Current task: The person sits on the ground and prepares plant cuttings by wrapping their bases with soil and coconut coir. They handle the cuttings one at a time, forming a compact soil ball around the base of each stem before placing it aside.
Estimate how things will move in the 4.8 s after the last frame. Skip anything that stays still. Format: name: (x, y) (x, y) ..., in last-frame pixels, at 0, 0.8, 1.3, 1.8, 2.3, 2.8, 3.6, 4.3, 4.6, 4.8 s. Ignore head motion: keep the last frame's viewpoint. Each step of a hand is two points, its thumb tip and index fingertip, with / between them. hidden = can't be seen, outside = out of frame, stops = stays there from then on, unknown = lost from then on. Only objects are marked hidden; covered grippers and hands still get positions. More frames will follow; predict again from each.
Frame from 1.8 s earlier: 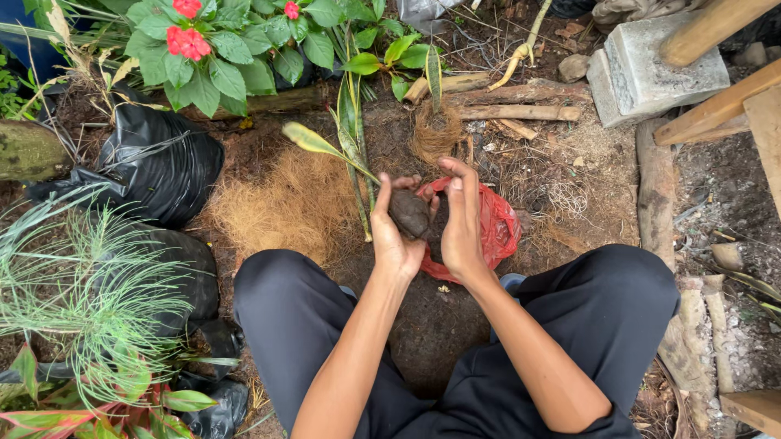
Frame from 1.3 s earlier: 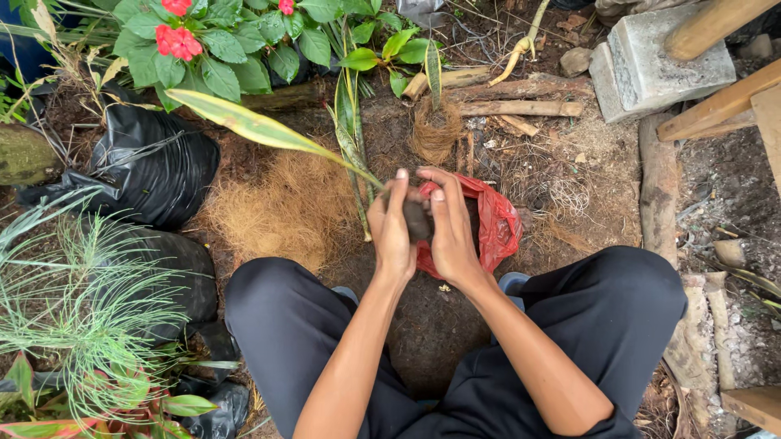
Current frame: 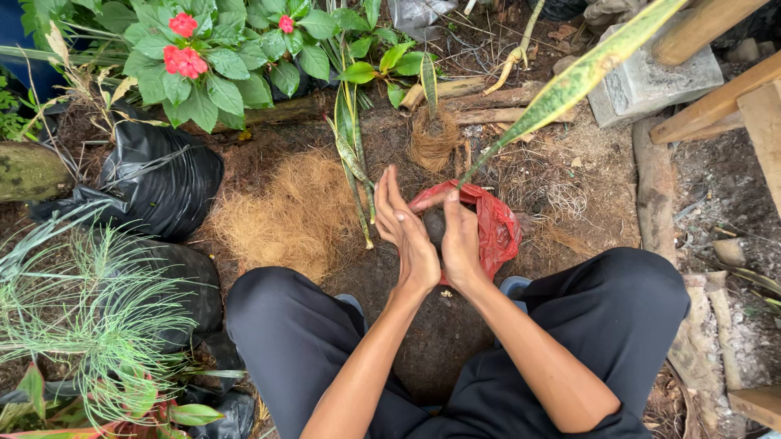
snake plant cutting with soil ball: (433, 224) (416, 220) (425, 242) (396, 298) (442, 282) (470, 280) (436, 270) (459, 272) (473, 266) (461, 270)
left hand: (400, 211)/(391, 168) (404, 192)/(427, 178) (415, 201)/(425, 203) (377, 251)/(390, 262) (444, 268)/(451, 259) (418, 228)/(446, 226) (452, 246)/(450, 267) (446, 250)/(466, 246) (473, 262)/(474, 238) (473, 260)/(466, 243)
right hand: (451, 190)/(422, 209) (429, 209)/(431, 169) (478, 217)/(450, 187) (516, 278)/(499, 234) (447, 301)/(448, 264) (478, 267)/(466, 259) (530, 265)/(522, 237) (480, 268)/(472, 241) (488, 266)/(489, 238) (486, 268)/(477, 242)

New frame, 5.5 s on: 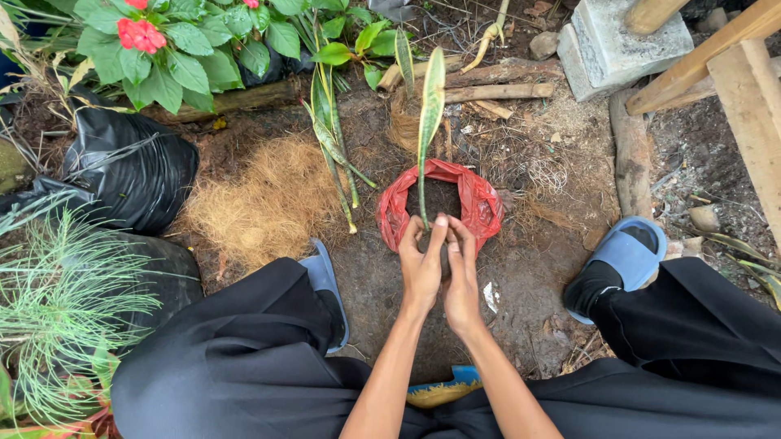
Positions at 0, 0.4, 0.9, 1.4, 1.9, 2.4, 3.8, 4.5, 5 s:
snake plant cutting with soil ball: (433, 245) (431, 246) (441, 256) (453, 256) (460, 261) (461, 262) (428, 257) (454, 256) (467, 257)
left hand: (441, 219)/(438, 235) (435, 222)/(440, 229) (451, 224)/(453, 239) (422, 225)/(430, 194) (439, 227)/(455, 204) (455, 245)/(465, 210) (426, 221)/(426, 226) (406, 231)/(424, 186) (409, 218)/(416, 195)
right hand: (457, 244)/(451, 222) (450, 248)/(444, 222) (464, 250)/(456, 224) (477, 238)/(455, 238) (479, 243)/(458, 243) (472, 251)/(463, 250) (488, 237)/(470, 215) (441, 247)/(453, 231) (453, 235)/(450, 240)

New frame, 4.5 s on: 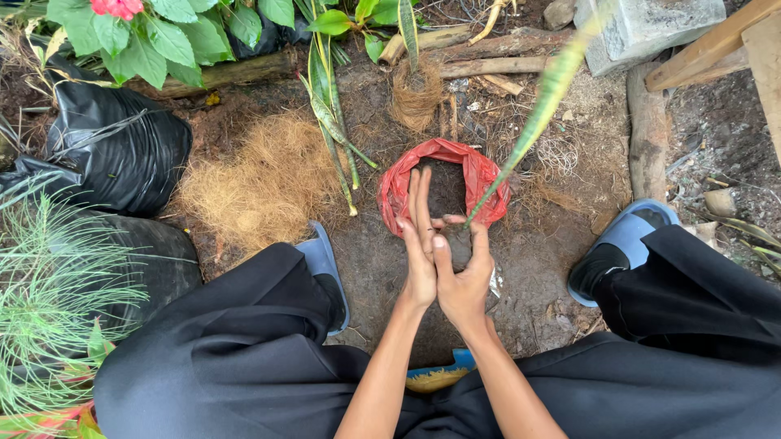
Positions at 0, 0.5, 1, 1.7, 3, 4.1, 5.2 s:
snake plant cutting with soil ball: (456, 248) (470, 247) (420, 235) (392, 223) (387, 216) (404, 230) (427, 229)
left hand: (406, 221)/(426, 172) (408, 207)/(416, 181) (386, 200)/(431, 207) (366, 200)/(385, 199) (365, 200)/(381, 198) (382, 211)/(403, 206) (417, 197)/(425, 196)
right hand: (442, 238)/(455, 220) (455, 224)/(452, 229) (520, 210)/(506, 184) (428, 239)/(425, 230) (416, 225)/(418, 201) (479, 197)/(477, 193) (453, 250)/(441, 228)

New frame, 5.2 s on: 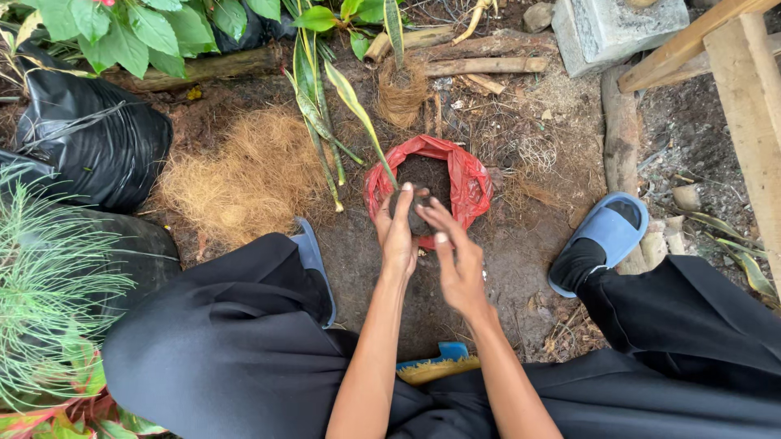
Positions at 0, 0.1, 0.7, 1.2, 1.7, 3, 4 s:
snake plant cutting with soil ball: (416, 216) (415, 211) (439, 218) (425, 228) (435, 220) (441, 229) (412, 212)
left hand: (406, 184)/(414, 183) (412, 187)/(422, 189) (432, 197)/(413, 166) (447, 207)/(440, 203) (453, 210)/(438, 176) (452, 215)/(459, 213) (431, 200)/(421, 193)
right hand: (441, 233)/(430, 212) (457, 222)/(447, 204) (438, 218)/(440, 193) (454, 206)/(459, 173) (458, 205)/(440, 183) (470, 207)/(486, 187) (470, 207)/(439, 176)

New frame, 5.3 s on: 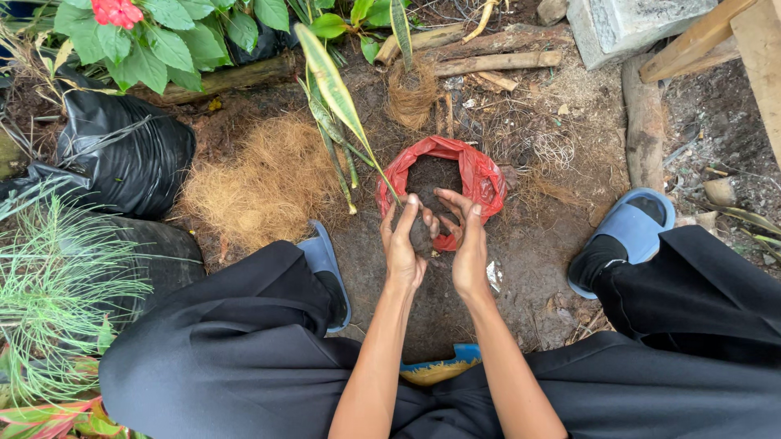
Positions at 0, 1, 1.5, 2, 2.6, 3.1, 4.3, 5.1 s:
snake plant cutting with soil ball: (416, 229) (430, 229) (426, 235) (391, 221) (390, 208) (393, 206) (427, 236) (438, 246)
left hand: (411, 198)/(416, 200) (412, 200)/(432, 204) (425, 210)/(421, 208) (383, 200)/(382, 198) (368, 192)/(387, 188) (365, 197)/(373, 187) (388, 210)/(428, 217) (380, 220)/(406, 195)
right hand: (480, 206)/(444, 195) (456, 212)/(437, 192) (468, 212)/(455, 194) (465, 216)/(462, 211) (439, 222)/(447, 209) (456, 183)/(453, 181) (449, 210)/(426, 199) (465, 221)/(433, 224)

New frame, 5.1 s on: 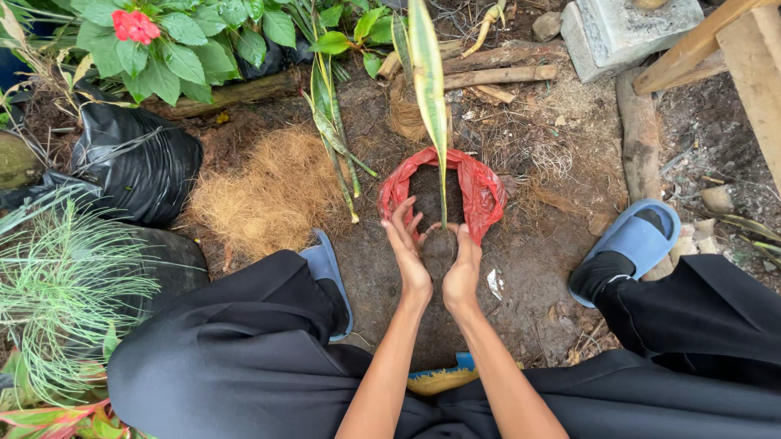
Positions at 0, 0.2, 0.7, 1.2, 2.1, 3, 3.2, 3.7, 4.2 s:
snake plant cutting with soil ball: (441, 250) (453, 236) (408, 238) (408, 238) (421, 251) (457, 201) (431, 167) (402, 134) (441, 107)
left hand: (384, 224)/(409, 200) (378, 215)/(395, 190) (419, 225)/(416, 219) (393, 214)/(410, 201) (381, 231)/(425, 198) (429, 108)/(487, 118) (409, 109)/(448, 124) (356, 91)/(411, 106) (434, 122)/(433, 80)
right hand: (467, 226)/(436, 228) (486, 214)/(450, 214) (470, 213)/(472, 168) (408, 248)/(417, 194) (416, 272)/(435, 216) (455, 175)/(448, 174) (422, 99)/(451, 50) (464, 94)/(446, 88) (462, 73)/(443, 83)

